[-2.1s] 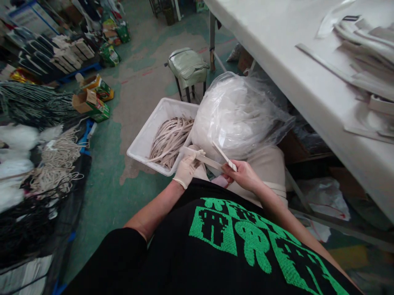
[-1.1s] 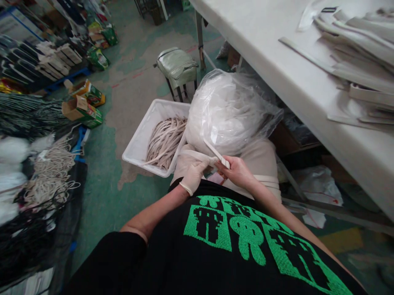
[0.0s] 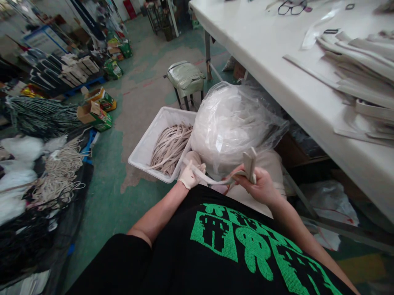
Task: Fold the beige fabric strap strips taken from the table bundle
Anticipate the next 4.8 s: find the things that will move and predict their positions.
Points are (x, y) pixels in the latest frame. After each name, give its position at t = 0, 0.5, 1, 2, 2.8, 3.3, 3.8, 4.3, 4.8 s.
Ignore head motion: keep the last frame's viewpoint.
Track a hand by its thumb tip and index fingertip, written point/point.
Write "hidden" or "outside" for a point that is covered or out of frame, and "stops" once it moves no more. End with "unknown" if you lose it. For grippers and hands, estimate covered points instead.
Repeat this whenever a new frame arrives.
bunch of beige fabric straps: (250, 168) (255, 152) (292, 142) (297, 138) (265, 154) (271, 151) (231, 159) (247, 140) (244, 146)
beige fabric strap: (212, 181) (201, 194) (225, 180) (236, 166) hidden hidden hidden hidden hidden
left hand: (192, 159)/(201, 162) (200, 157)/(202, 152) (214, 183)/(217, 179) (213, 182)/(212, 187) (129, 121)/(114, 101) (218, 161)/(212, 161) (229, 175)/(230, 173) (230, 169)/(230, 170) (232, 183)/(229, 185)
right hand: (231, 176)/(231, 180) (237, 164)/(230, 165) (272, 145)/(255, 142) (271, 141)/(265, 143) (248, 158)/(246, 160) (254, 157)/(251, 159) (222, 164)/(224, 166) (233, 145)/(238, 148) (232, 148)/(234, 152)

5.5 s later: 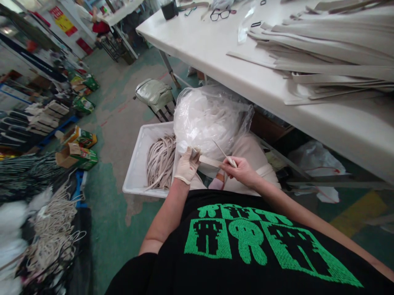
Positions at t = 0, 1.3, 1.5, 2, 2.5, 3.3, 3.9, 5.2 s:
bunch of beige fabric straps: (230, 160) (229, 159) (231, 160) (229, 162) (224, 164) (212, 166) (199, 181) (208, 172)
beige fabric strap: (209, 161) (210, 157) (210, 155) (208, 158) (205, 162) (191, 169) (170, 184) (188, 176)
left hand: (190, 145)/(194, 149) (192, 151)/(198, 154) (190, 151)/(197, 154) (190, 149)/(197, 154) (198, 153)/(201, 154) (179, 166)/(178, 162) (170, 182)/(169, 181) (182, 174)/(183, 169)
right hand: (217, 165)/(224, 170) (220, 161)/(226, 168) (221, 162)/(227, 169) (221, 163)/(228, 169) (218, 166)/(225, 172) (205, 170)/(214, 176) (197, 186)/(204, 191) (198, 176)/(209, 182)

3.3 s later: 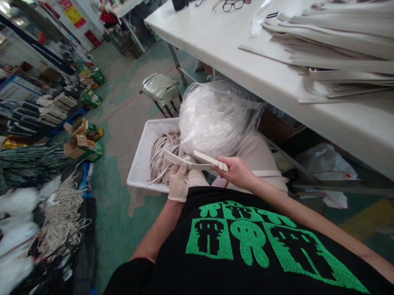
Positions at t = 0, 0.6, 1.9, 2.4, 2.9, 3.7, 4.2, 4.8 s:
bunch of beige fabric straps: (218, 164) (204, 177) (213, 170) (222, 152) (244, 134) (218, 147) (229, 153) (220, 162)
beige fabric strap: (196, 166) (174, 179) (192, 172) (204, 173) (204, 173) (206, 170) (206, 165) (205, 163)
left hand: (184, 162)/(183, 157) (174, 177)/(173, 176) (187, 170)/(188, 165) (192, 173)/(192, 169) (179, 175)/(179, 171) (231, 186)/(230, 186) (193, 160)/(195, 158) (211, 164)/(211, 162)
right hand: (210, 167)/(219, 174) (201, 183)/(208, 188) (203, 173)/(213, 180) (211, 158)/(216, 164) (231, 136)/(233, 143) (204, 164)/(206, 165) (218, 162)/(215, 163) (214, 169)/(217, 173)

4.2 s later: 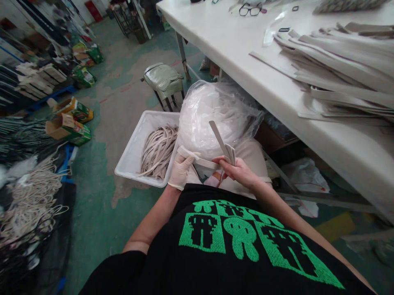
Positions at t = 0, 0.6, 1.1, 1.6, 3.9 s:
bunch of beige fabric straps: (228, 153) (219, 161) (251, 162) (220, 155) (234, 139)
beige fabric strap: (204, 162) (204, 160) (222, 171) (210, 163) (221, 154)
left hand: (193, 156)/(195, 153) (211, 161)/(210, 160) (199, 153)/(199, 152) (213, 160)/(217, 158) (214, 140)/(219, 141)
right hand: (218, 160)/(213, 161) (212, 167)/(214, 172) (234, 182)/(227, 176) (216, 163)/(212, 161) (219, 146)/(221, 148)

